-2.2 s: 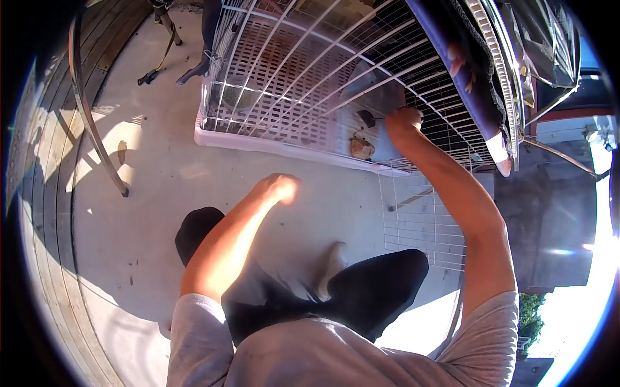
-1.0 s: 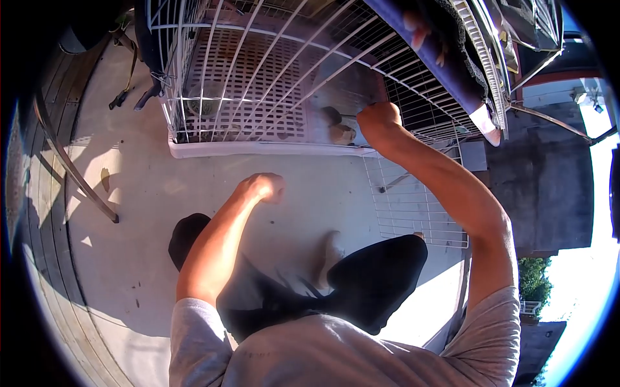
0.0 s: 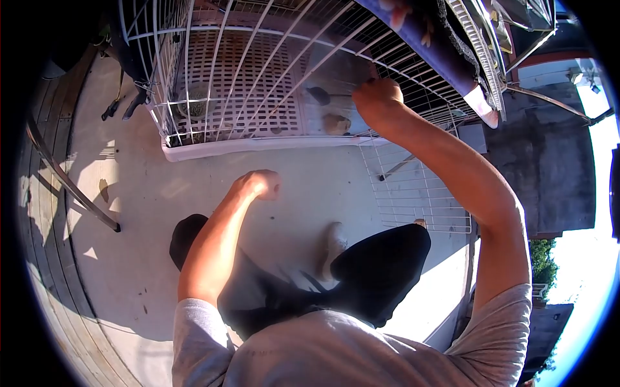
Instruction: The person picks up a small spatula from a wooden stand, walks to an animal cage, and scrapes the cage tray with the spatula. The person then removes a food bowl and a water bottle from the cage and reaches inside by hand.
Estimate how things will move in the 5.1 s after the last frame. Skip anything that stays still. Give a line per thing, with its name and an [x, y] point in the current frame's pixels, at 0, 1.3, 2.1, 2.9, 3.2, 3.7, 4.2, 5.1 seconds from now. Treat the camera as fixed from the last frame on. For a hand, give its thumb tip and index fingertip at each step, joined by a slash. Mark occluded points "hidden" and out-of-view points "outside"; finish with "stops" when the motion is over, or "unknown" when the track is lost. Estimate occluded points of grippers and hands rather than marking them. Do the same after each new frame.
small metal spatula with dark blade: [335, 96] [336, 107] [319, 108] [329, 103] [374, 120] [423, 157] [421, 161] [416, 149]
small brown lump: [335, 124] [335, 124] [335, 124] [335, 124] [335, 124] [338, 123] [321, 113] [334, 103]
left hand: [271, 195]/[273, 192] [271, 195]/[273, 190] [271, 200]/[270, 191] [268, 201]/[268, 192] [280, 198]/[280, 190] [348, 136]/[349, 126] [348, 134]/[334, 114] [333, 139]/[329, 131]
right hand: [377, 110]/[373, 105] [377, 109]/[373, 104] [361, 114]/[357, 104] [380, 110]/[377, 111] [410, 170]/[405, 168] [434, 219]/[421, 214] [436, 228]/[425, 222] [429, 210]/[424, 204]

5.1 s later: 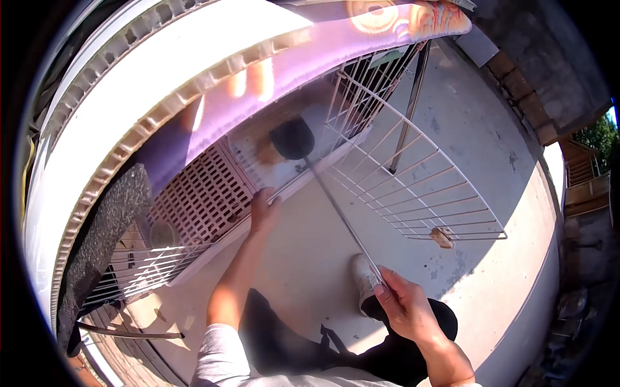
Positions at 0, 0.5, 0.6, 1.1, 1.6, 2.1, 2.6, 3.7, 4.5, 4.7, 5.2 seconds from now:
small metal spatula with dark blade: [326, 193] [271, 190] [269, 190] [280, 171] [239, 195] [240, 200] [239, 202] [200, 239] [198, 236] [197, 244] [208, 237]
left hand: [278, 198]/[272, 190] [279, 301]/[280, 292] [280, 293]/[278, 285] [278, 288]/[278, 277] [276, 293]/[277, 281] stops
right hand: [378, 288]/[376, 271] [349, 209]/[325, 191] [335, 187]/[319, 178] [327, 143]/[316, 143] [276, 165]/[269, 162] [276, 178]/[275, 177] [266, 184]/[268, 178] [213, 240]/[208, 228] [218, 235]/[219, 230] [223, 248]/[222, 244] [233, 239]/[232, 236]

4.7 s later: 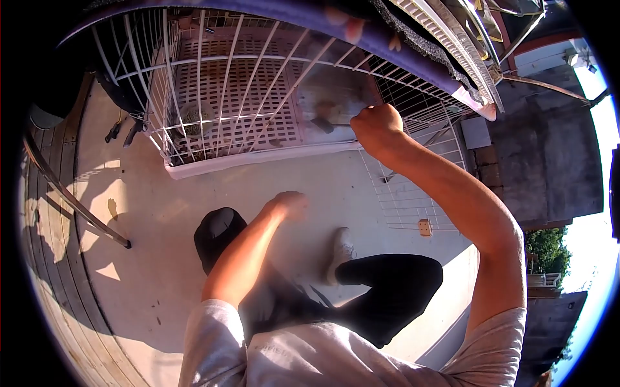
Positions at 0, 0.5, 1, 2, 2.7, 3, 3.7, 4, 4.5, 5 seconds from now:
small metal spatula with dark blade: [336, 125] [341, 128] [309, 117] [341, 130] [335, 139] [333, 132] [328, 134] [313, 143] [304, 136] [310, 123]
right hand: [375, 137]/[371, 135] [374, 138]/[372, 136] [347, 133]/[343, 132] [401, 136]/[394, 131] [398, 153]/[391, 146] [399, 135]/[390, 130] [386, 157]/[381, 149] [371, 165]/[366, 160] [342, 159]/[339, 153] [364, 118]/[378, 118]

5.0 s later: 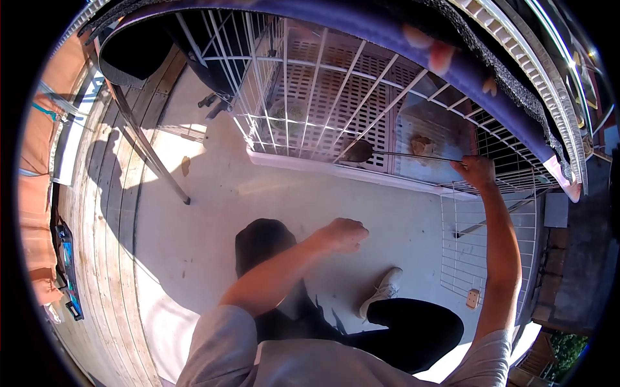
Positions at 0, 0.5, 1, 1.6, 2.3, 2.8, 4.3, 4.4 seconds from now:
small metal spatula with dark blade: [399, 154] [385, 139] [371, 146] [359, 145] stops
clear plastic food bowl with pellets: [286, 120] [286, 120] [286, 120] [295, 117] [399, 149] [529, 297] [550, 28] [550, 28]
left hand: [356, 247]/[356, 239] [353, 248]/[359, 237] [352, 269]/[353, 261] [324, 275]/[324, 264] [323, 246]/[322, 249] [329, 228]/[330, 224] [282, 256]/[279, 242] [274, 267]/[269, 253]
right hand: [453, 165]/[467, 168] [419, 180]/[425, 186] [364, 149]/[364, 147] [308, 135]/[311, 128] [407, 173]/[412, 167] [524, 336]/[533, 319] [280, 33]/[288, 25] [281, 29]/[289, 23]

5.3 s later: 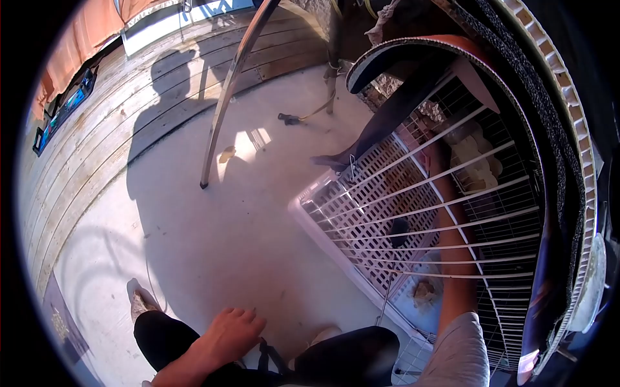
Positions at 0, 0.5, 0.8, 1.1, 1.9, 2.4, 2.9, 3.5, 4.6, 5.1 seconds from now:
small metal spatula with dark blade: [393, 266] [393, 266] [393, 266] [393, 266] [392, 277] [409, 267] [410, 283] [404, 286] [396, 278] [390, 259]
clear water bottle with pink nozzle: hidden [412, 291] [425, 373] outside [331, 369] [341, 367] [347, 355] [293, 306] outside outside
left hand: [259, 341]/[261, 327] [274, 365]/[278, 351] outside outside [336, 385]/[322, 369] [340, 386]/[327, 369] [342, 376]/[328, 353] [306, 345]/[292, 318] outside outside
right hand: [428, 146]/[426, 156] [409, 289]/[410, 296] outside outside [366, 323]/[369, 323] [431, 310]/[427, 322] [455, 307]/[461, 314] [444, 309]/[449, 320] [431, 301]/[433, 303] [418, 275]/[424, 283]

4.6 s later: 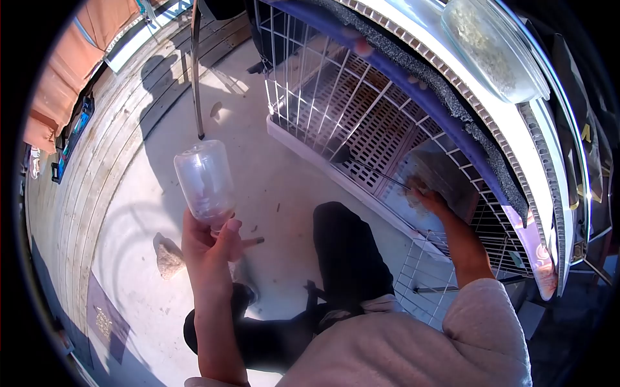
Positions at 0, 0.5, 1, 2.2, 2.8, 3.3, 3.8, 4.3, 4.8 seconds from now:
small metal spatula with dark blade: [371, 169] [359, 150] [350, 156] [353, 163] [348, 133] [356, 152] [359, 168] [365, 167] [362, 155]
clear water bottle with pink nozzle: [207, 189] [211, 197] [217, 194] [229, 179] [228, 178] [228, 176] [225, 175] [241, 159] [196, 247]
left hand: [233, 221]/[219, 202] [237, 230]/[221, 211] [243, 226]/[226, 207] [251, 215]/[233, 193] [250, 212]/[232, 188] [255, 211]/[239, 191] [254, 204]/[237, 190] [271, 190]/[257, 171] [229, 261]/[217, 239]
right hand: [413, 189]/[422, 196] [388, 159]/[401, 171] [372, 171]/[381, 183] [367, 189]/[369, 197] [378, 147]/[369, 142] [374, 169]/[368, 161] [378, 202]/[377, 194] [384, 212]/[384, 205] [379, 205]/[380, 199]

